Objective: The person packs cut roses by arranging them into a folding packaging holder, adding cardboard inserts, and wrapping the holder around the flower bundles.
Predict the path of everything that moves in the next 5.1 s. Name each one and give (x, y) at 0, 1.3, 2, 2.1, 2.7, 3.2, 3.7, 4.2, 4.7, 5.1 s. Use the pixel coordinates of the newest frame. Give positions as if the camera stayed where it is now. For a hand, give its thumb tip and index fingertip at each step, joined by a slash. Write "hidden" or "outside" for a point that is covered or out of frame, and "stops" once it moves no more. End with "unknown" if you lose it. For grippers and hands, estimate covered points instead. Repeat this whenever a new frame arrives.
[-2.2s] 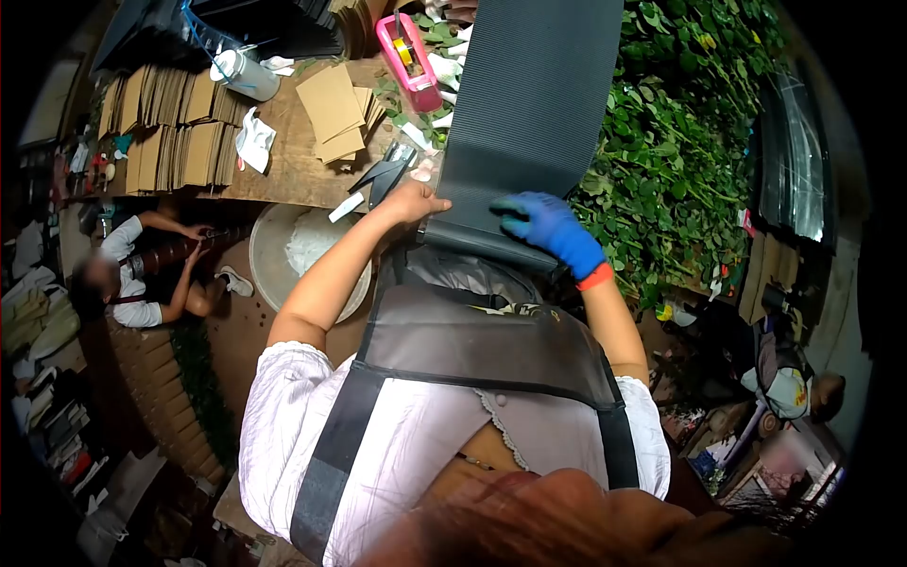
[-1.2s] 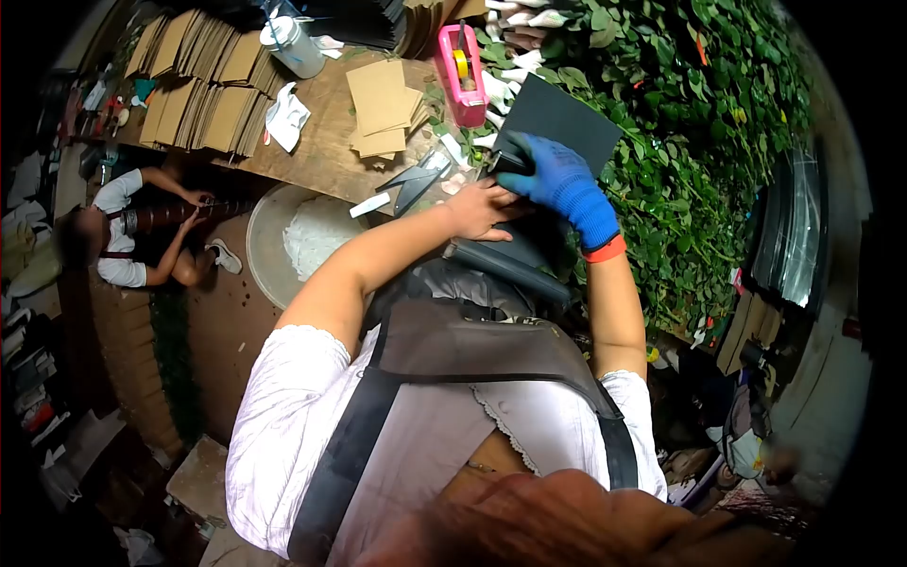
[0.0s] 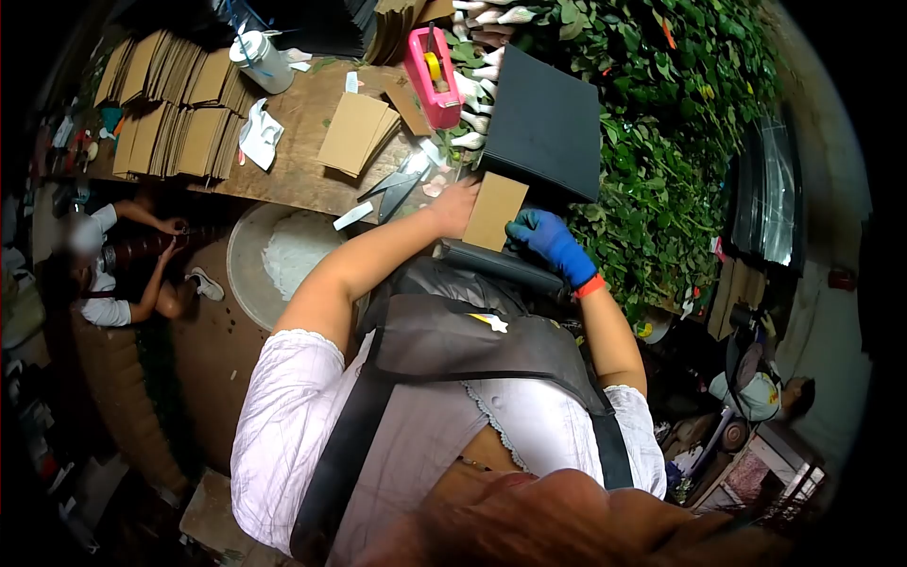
black corrugated wrapping sheet: (533, 167) (540, 162) (528, 171) (527, 172) (523, 172) (533, 171) (535, 172) (535, 171) (531, 186) (532, 185)
brown cardboard insert: (495, 211) (510, 214) (518, 197) (516, 191) (525, 187) (532, 183) (541, 211) stops
bundle of leafy roses with white sleeves: hidden outside outside outside outside hidden (711, 36) (701, 63) (634, 122) (628, 139)
left hand: (491, 225)/(504, 201) (482, 222)/(486, 216) (473, 219)/(486, 210) (469, 220)/(485, 209) (463, 224)/(473, 209) (478, 221)/(489, 208) (480, 218)/(490, 211) stops
right hand: (505, 225)/(508, 229) (617, 144)/(620, 129) unknown

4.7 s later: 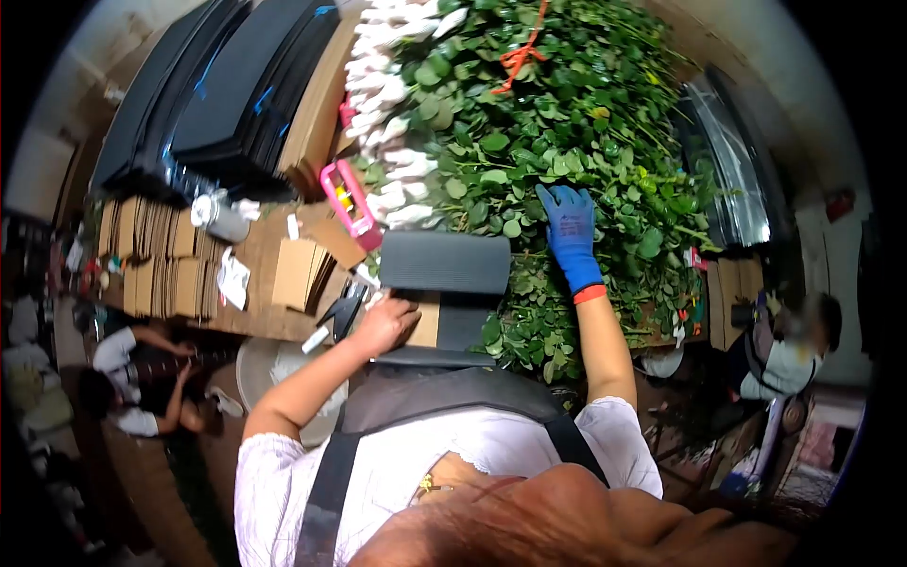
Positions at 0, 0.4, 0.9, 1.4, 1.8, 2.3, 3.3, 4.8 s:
brown cardboard insert: (421, 319) (405, 323) (402, 334) (430, 337) (443, 339) (420, 336) (420, 336) hidden
bundle of leafy roses with white sleeves: (527, 184) (521, 203) stops
rose with white bud sleeve: hidden (533, 223) (527, 175) (507, 344) (501, 350) stops
rose with white bud sleeve: hidden hidden hidden hidden (527, 222) (519, 285) (501, 334) (501, 334)
rose with white bud sleeve: hidden hidden hidden hidden hidden hidden (554, 217) (501, 318)
left hand: (411, 323)/(417, 314) (412, 322)/(416, 315) (412, 327)/(416, 315) (415, 345)/(420, 322) (411, 347)/(417, 330) (414, 344)/(421, 313) (419, 329)/(421, 322) (421, 312)/(419, 305)
right hand: (551, 218)/(541, 191) (543, 237)/(546, 213) (582, 224)/(580, 196) (533, 349)/(530, 336) (532, 206)/(533, 201) (549, 286)/(535, 269) (589, 221)/(582, 199) (539, 211)/(537, 192)

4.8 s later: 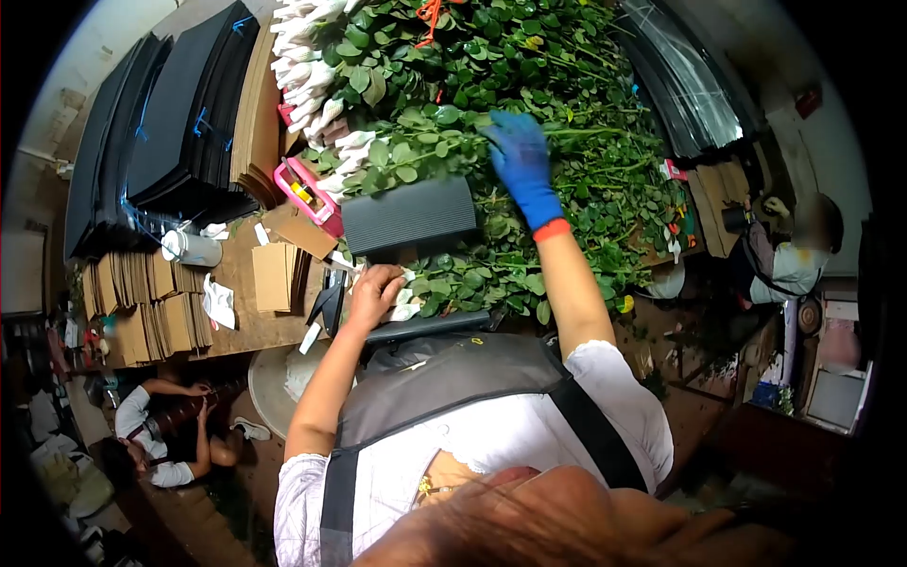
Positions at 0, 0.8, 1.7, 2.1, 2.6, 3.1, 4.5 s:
rose with white bud sleeve: (482, 137) (481, 252) stops
rose with white bud sleeve: hidden hidden (481, 169) (480, 156) (464, 208) (492, 211) (484, 241)
left hand: (401, 282)/(398, 275) (403, 281)/(389, 261) (403, 282)/(390, 262) (402, 281)/(390, 260) (403, 281)/(391, 262) (402, 280)/(388, 256) (404, 280)/(391, 266)
right hand: (493, 150)/(485, 132) (506, 161)/(499, 148) (509, 191)/(494, 180) (498, 144)/(490, 134) (550, 193)/(518, 171) (566, 213)/(547, 192) (546, 247)/(533, 229)

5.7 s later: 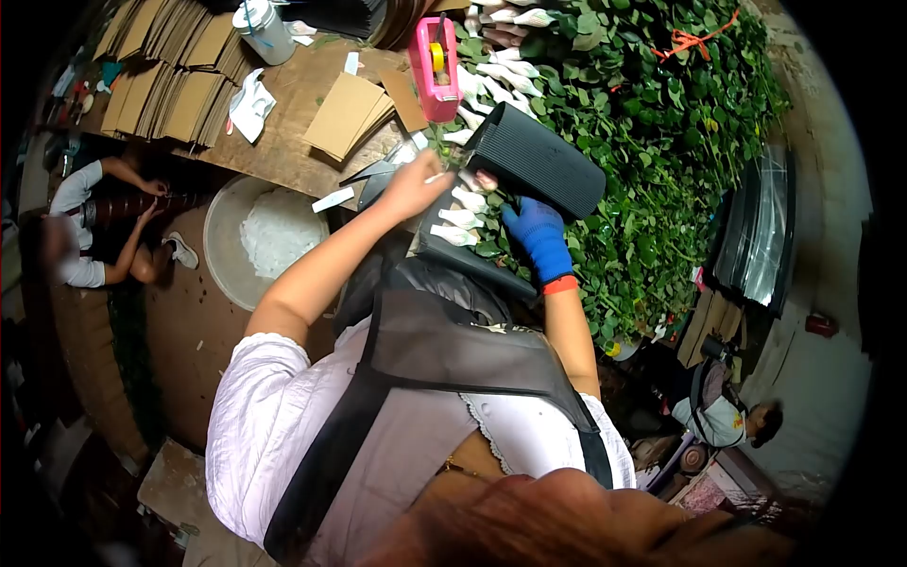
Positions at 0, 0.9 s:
left hand: (450, 177)/(438, 171) (471, 195)/(453, 195)

